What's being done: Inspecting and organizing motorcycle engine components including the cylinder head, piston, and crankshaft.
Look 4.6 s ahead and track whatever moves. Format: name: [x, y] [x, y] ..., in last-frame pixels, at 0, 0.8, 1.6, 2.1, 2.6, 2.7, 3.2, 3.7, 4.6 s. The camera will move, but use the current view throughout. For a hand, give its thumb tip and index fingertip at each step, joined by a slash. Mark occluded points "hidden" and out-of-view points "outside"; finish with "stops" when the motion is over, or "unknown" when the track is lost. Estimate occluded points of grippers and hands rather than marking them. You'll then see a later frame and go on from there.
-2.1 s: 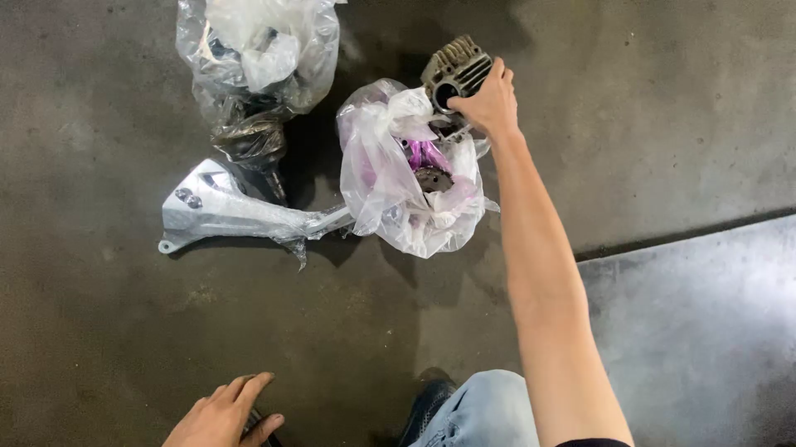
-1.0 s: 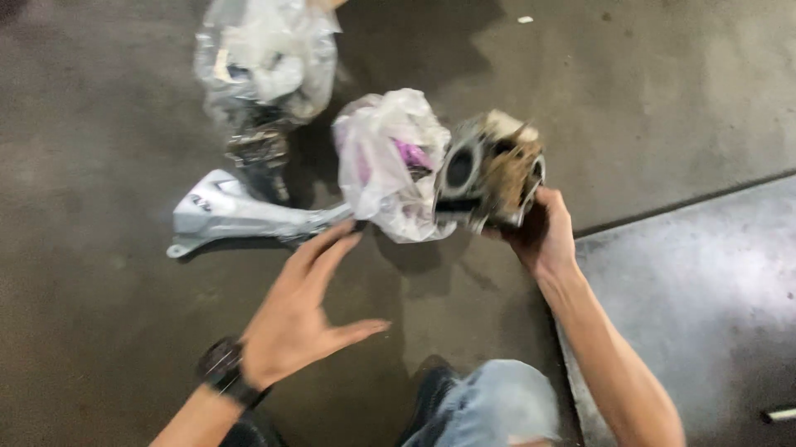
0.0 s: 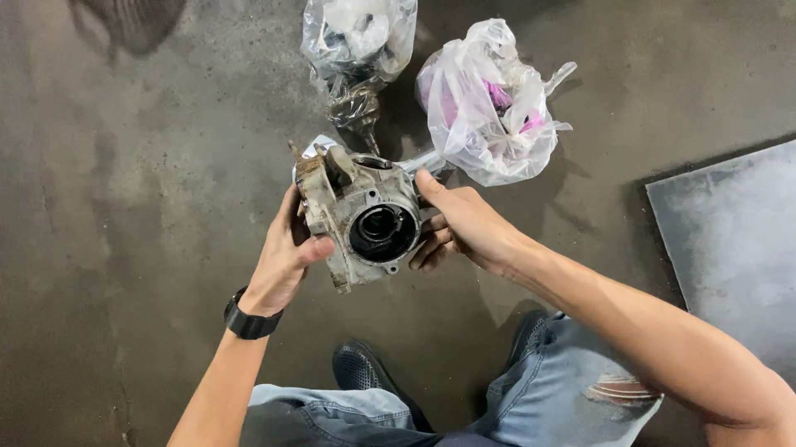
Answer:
grey metal cylinder head: [361, 217] [344, 215] [366, 233] [375, 225] [372, 217] [367, 209] [336, 186] [346, 187] [335, 191]
left hand: [329, 249]/[313, 172] [296, 249]/[313, 191] [330, 274]/[326, 176] [340, 271]/[327, 167] [334, 235]/[341, 165] [327, 232]/[332, 161] [277, 200]/[315, 182] [290, 232]/[318, 165] [266, 214]/[329, 175]
right hand: [426, 171]/[404, 220] [417, 230]/[418, 145] [429, 252]/[411, 186] [441, 256]/[405, 190] [429, 227]/[414, 154] [430, 216]/[428, 156] [421, 216]/[423, 177] [423, 222]/[419, 147] [417, 222]/[419, 149]

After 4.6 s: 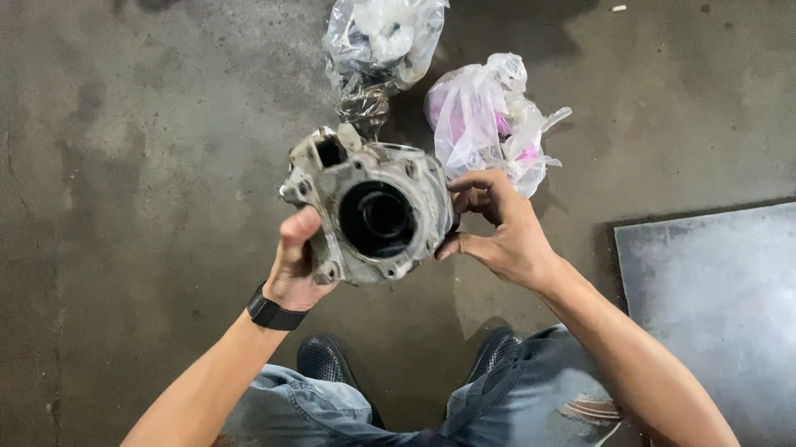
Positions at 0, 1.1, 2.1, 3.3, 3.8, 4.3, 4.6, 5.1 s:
grey metal cylinder head: [369, 209] [372, 203] [379, 212] [370, 205] [399, 234] [396, 234] stops
left hand: [305, 219]/[363, 194] [270, 199]/[361, 173] [277, 203]/[391, 190] [269, 212]/[354, 183] [371, 279]/[340, 168] [368, 288]/[336, 166] [355, 281]/[331, 170] [354, 270]/[338, 179]
right hand: [440, 252]/[454, 184] [411, 279]/[427, 191] [405, 286]/[478, 160] [457, 269]/[480, 172] [481, 208]/[444, 177] [477, 210]/[437, 176] [469, 206]/[435, 177] [465, 207]/[429, 185]

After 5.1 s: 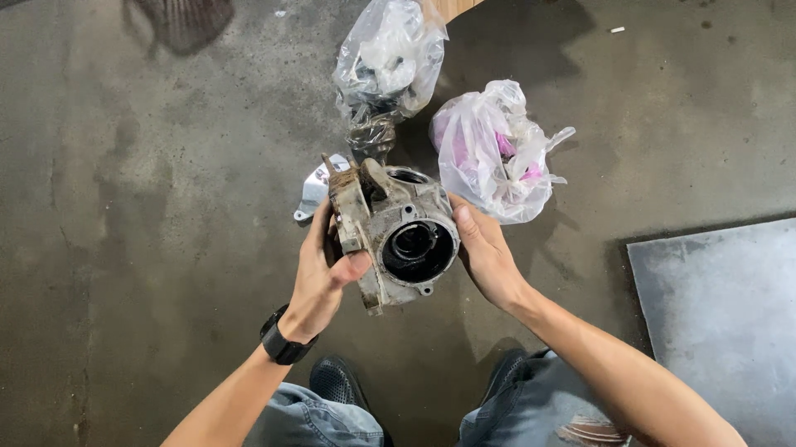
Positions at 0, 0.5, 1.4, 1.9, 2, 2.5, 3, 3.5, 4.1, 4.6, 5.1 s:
grey metal cylinder head: [392, 233] [390, 230] [356, 235] [424, 167] [451, 122] [643, 40] [566, 71] [577, 37] stops
white plastic bag with pink lining: [494, 151] [494, 151] [494, 151] [494, 151] [494, 151] [494, 151] [494, 151] [484, 131] [478, 131] [506, 119] [499, 137]
left hand: [355, 264]/[343, 188] [361, 256]/[343, 183] [339, 233]/[332, 208] [387, 231]/[381, 195] [418, 263]/[411, 227] [471, 218]/[462, 195] [383, 215]/[363, 192] [477, 132]/[479, 120] [407, 103]/[381, 72] [481, 104]/[468, 88] [496, 134]/[491, 128]
right hand: [462, 209]/[430, 193] [461, 203]/[425, 193] [395, 234]/[395, 217] [453, 167]/[457, 173] [488, 133]/[488, 135] [682, 36]/[671, 49] [577, 78]/[582, 104] [527, 131]/[525, 126] [445, 181]/[449, 165] [549, 132]/[570, 110] [512, 200]/[509, 197]

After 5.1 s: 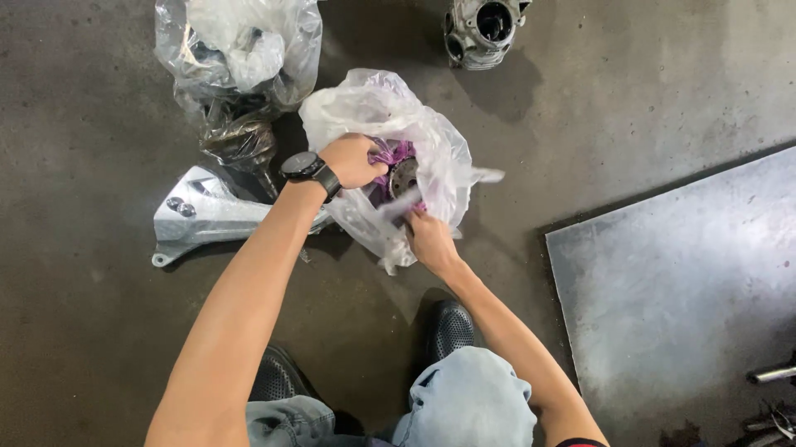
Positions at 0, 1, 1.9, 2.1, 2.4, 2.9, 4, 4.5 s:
white plastic bag with pink lining: [388, 161] [390, 161] [381, 162] [372, 165] [381, 164] [389, 176] [387, 159] [387, 159]
clutch basket with toothed gear: [404, 179] [401, 189] [427, 194] [423, 199] [426, 191] [469, 176] [462, 222] [461, 219]
left hand: [384, 169]/[378, 152] [352, 194]/[342, 188] [350, 193]/[342, 184] [363, 199]/[356, 187] [394, 223]/[394, 186] [386, 241]/[381, 234] [456, 285]/[458, 165] [450, 285]/[454, 168]
right hand: [411, 230]/[407, 224] [389, 211]/[421, 155] [446, 204]/[448, 164] [460, 209]/[432, 178] [458, 199]/[437, 182] [468, 176]/[490, 163] [490, 240]/[458, 191] [489, 234]/[455, 189]

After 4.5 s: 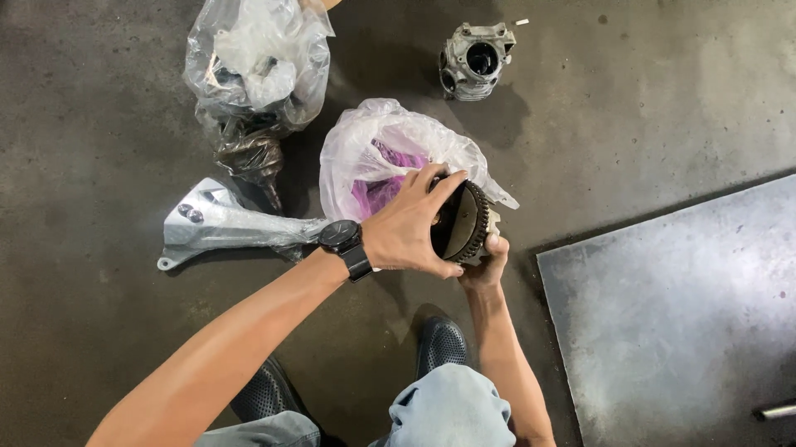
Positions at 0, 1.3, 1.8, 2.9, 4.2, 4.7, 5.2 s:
white plastic bag with pink lining: [396, 159] [391, 165] [386, 159] [307, 85] stops
clutch basket with toothed gear: [463, 221] [330, 129] stops
small metal bushing: hidden hidden hidden hidden [107, 197] [131, 194] [121, 193]
left hand: [452, 278]/[459, 172] [338, 208]/[334, 166] [318, 192]/[332, 174] [187, 168]/[188, 157] [58, 211]/[62, 189] [119, 202]/[128, 184] [96, 198]/[111, 187]
right hand: [489, 235]/[458, 196] [443, 201]/[466, 188] [382, 190]/[381, 189] [288, 278]/[279, 249] [126, 229]/[109, 173] [130, 220]/[122, 176] [132, 210]/[114, 178]

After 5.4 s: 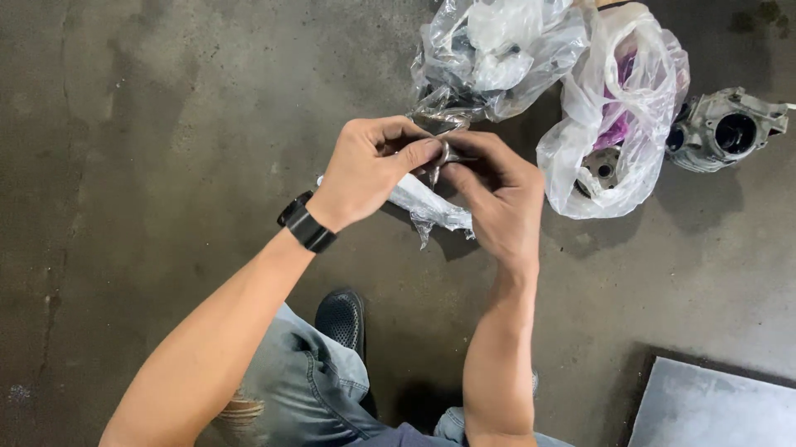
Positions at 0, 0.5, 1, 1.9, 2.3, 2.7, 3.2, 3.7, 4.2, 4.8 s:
silver bracket in plastic wrap: [413, 199] [413, 199] [413, 199] [413, 199] [413, 199] [419, 186] [454, 208] [497, 203] [506, 201] [530, 221]
small metal bushing: [442, 154] [438, 153] [432, 162] [512, 221] [512, 220] [499, 219] [468, 226] [455, 219] [460, 221] [544, 207]
small metal bushing: hidden hidden hidden [415, 140] [363, 141] hidden hidden hidden hidden hidden
left hand: [433, 143]/[438, 144] [419, 149]/[429, 137] [414, 150]/[427, 142] [415, 147]/[409, 133] [364, 140]/[365, 134] [393, 197]/[373, 182] [409, 236]/[401, 224] [436, 252]/[409, 239] [443, 259]/[425, 239] [443, 264]/[409, 246]
right hand: [447, 168]/[450, 137] [436, 171]/[446, 137] [428, 184]/[440, 146] [507, 229]/[518, 214] [524, 229]/[518, 211] [513, 224]/[500, 208] [466, 235]/[472, 217] [453, 232]/[460, 212] [455, 232]/[467, 218] [558, 212]/[544, 205]

